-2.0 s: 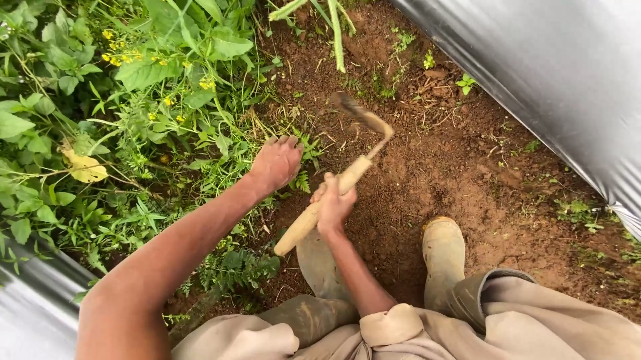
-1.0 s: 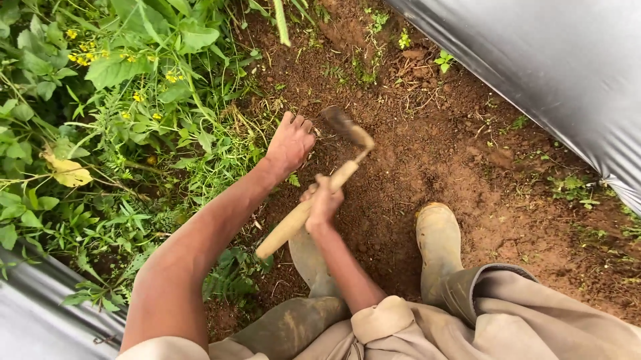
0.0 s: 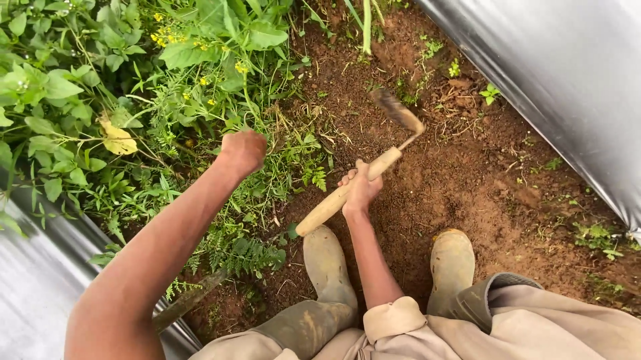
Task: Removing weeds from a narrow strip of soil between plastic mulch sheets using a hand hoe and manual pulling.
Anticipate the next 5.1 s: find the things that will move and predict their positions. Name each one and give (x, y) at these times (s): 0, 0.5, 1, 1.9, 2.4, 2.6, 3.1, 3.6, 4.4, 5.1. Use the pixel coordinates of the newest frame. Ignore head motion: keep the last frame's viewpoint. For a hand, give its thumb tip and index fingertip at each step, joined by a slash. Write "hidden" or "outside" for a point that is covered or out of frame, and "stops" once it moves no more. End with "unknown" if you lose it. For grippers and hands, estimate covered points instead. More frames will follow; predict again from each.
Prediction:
hand hoe with wooden handle: (375, 169) (378, 159) (335, 162) (336, 96) (323, 113) (319, 103) (309, 97) (317, 117) (332, 120) (341, 92)
left hand: (252, 154)/(251, 162) (300, 124)/(300, 120) (299, 102)/(308, 79) (253, 131)/(278, 114) (282, 116)/(274, 109) (279, 119)/(273, 114) (274, 119)/(274, 121) (294, 132)/(297, 132) (265, 133)/(261, 113) (288, 119)/(296, 104)
right hand: (357, 159)/(358, 165) (363, 150)/(362, 154) (318, 159)/(322, 167) (321, 94)/(325, 100) (312, 113)/(316, 118) (306, 105)/(310, 110) (298, 102)/(300, 106) (306, 118)/(310, 122) (320, 119)/(326, 123) (326, 93)/(328, 97)

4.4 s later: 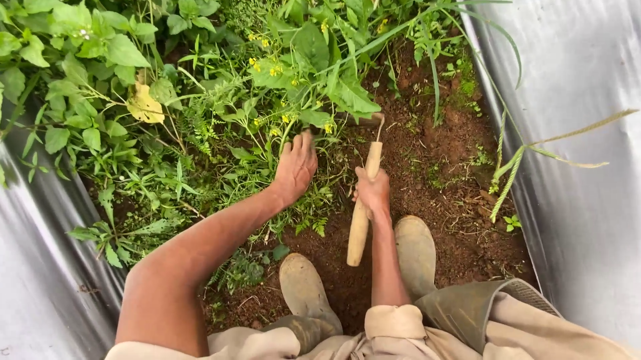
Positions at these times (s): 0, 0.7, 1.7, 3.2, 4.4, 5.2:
hand hoe with wooden handle: (370, 175) (392, 158) (370, 175) (338, 214) (340, 212) (325, 220)
left hand: (304, 163)/(307, 140) (332, 160)/(345, 147) (321, 184)/(317, 183) (313, 184)/(322, 166) (185, 193)/(130, 195) (231, 232)/(221, 233)
right hand: (360, 170)/(361, 174) (378, 152)/(377, 155) (359, 174)/(358, 176) (327, 208)/(327, 213) (326, 212)/(330, 219) (316, 215)/(316, 223)

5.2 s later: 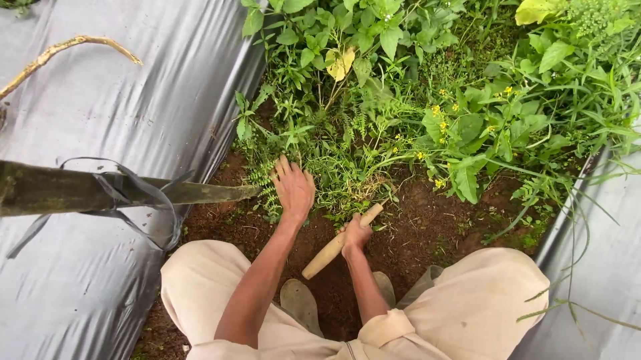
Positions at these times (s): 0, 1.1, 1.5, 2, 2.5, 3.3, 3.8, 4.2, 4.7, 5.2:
hand hoe with wooden handle: (359, 224) (375, 231) (365, 231) (376, 215) (368, 217) (400, 199) (364, 214) (349, 227) (351, 180) (357, 115)
left hand: (304, 174)/(295, 168) (323, 202)/(311, 190) (320, 199)/(308, 186) (347, 194)/(352, 164) (327, 174)/(325, 161) (318, 191)/(314, 180) (314, 198)/(305, 179) (323, 187)/(322, 166) (311, 140)/(302, 112) (302, 157)/(305, 158)
right hand: (356, 216)/(350, 220) (371, 221)/(369, 230) (352, 226)/(370, 222) (364, 224)/(374, 218) (360, 230)/(369, 224) (381, 199)/(390, 198) (351, 212)/(357, 209) (338, 214)/(346, 216) (344, 177)/(349, 178) (344, 116)/(350, 124)

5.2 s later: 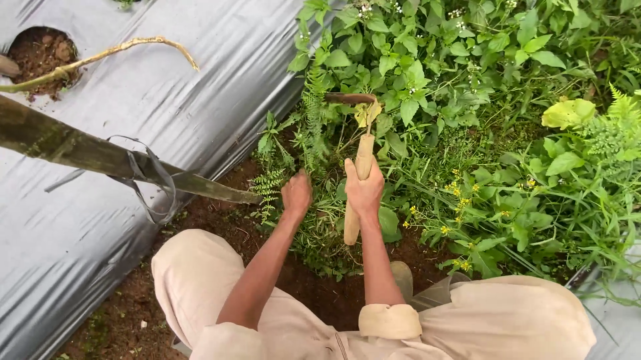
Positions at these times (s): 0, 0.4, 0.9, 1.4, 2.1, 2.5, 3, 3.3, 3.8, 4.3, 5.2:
hand hoe with wooden handle: (363, 163) (343, 204) (341, 213) (356, 193) (361, 209) (380, 213) (379, 214) (368, 232) (377, 230) (355, 231) (372, 232)
leafy weed with small white flowers: (381, 65) (381, 65) (381, 65) (381, 65) (381, 65) (381, 65) (363, 112) (358, 118) (351, 125) (365, 85) (346, 156)
left hand: (308, 184)/(310, 186) (312, 193)/(311, 186) (322, 199)/(319, 202) (325, 192)/(314, 194) (336, 203)/(318, 186) (362, 128)/(337, 130) (352, 163)/(342, 151) (354, 173)/(338, 148) (344, 184)/(331, 163) (364, 152)/(348, 127) (325, 187)/(312, 162)
right hand: (351, 161)/(354, 168) (333, 204)/(340, 200) (331, 217)/(337, 214) (347, 197)/(349, 195) (353, 208)/(357, 207) (371, 210)/(371, 212) (370, 211)/(370, 213) (359, 229)/(357, 230) (370, 225)/(370, 227) (344, 224)/(344, 227) (368, 225)/(367, 228)

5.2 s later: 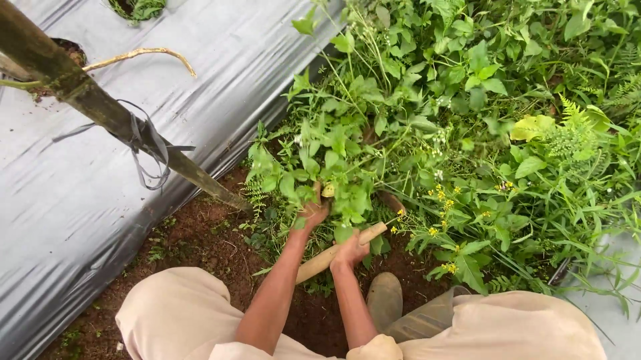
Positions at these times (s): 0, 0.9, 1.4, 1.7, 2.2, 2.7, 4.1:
hand hoe with wooden handle: (359, 239) (350, 228) (334, 230) (331, 232) (331, 233) (340, 205) (348, 199)
leafy weed with small white flowers: (330, 160) (240, 191) (239, 223) (240, 224) (239, 221) (254, 234) (250, 230)
left hand: (311, 193)/(299, 170) (304, 197)/(295, 187) (278, 211)/(286, 218) (301, 205)/(297, 225) (305, 209)/(289, 203) (312, 221)/(302, 222) (310, 223)/(303, 223)
right hand: (354, 231)/(353, 236) (342, 220)/(344, 222) (324, 223)/(329, 223) (321, 228)/(327, 228) (322, 230)/(326, 231) (329, 205)/(337, 204) (339, 203)/(346, 198)

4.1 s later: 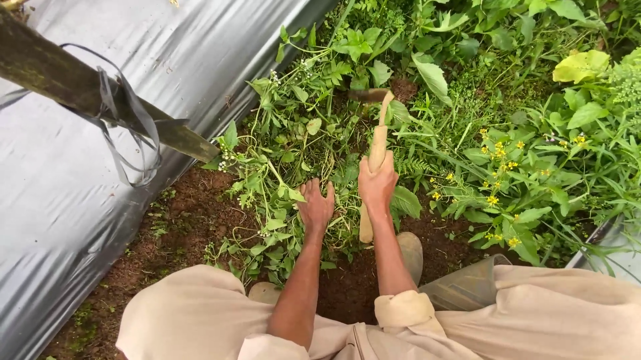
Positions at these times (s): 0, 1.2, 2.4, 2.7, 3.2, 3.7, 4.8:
hand hoe with wooden handle: (377, 158) (374, 150) (391, 137) (365, 176) (370, 181) (360, 178) (405, 155)
right hand: (366, 163)/(373, 157) (360, 155)/(369, 146) (374, 144)/(382, 137) (359, 178)/(366, 171) (363, 183)/(369, 175) (350, 180)/(359, 176) (388, 154)/(390, 153)

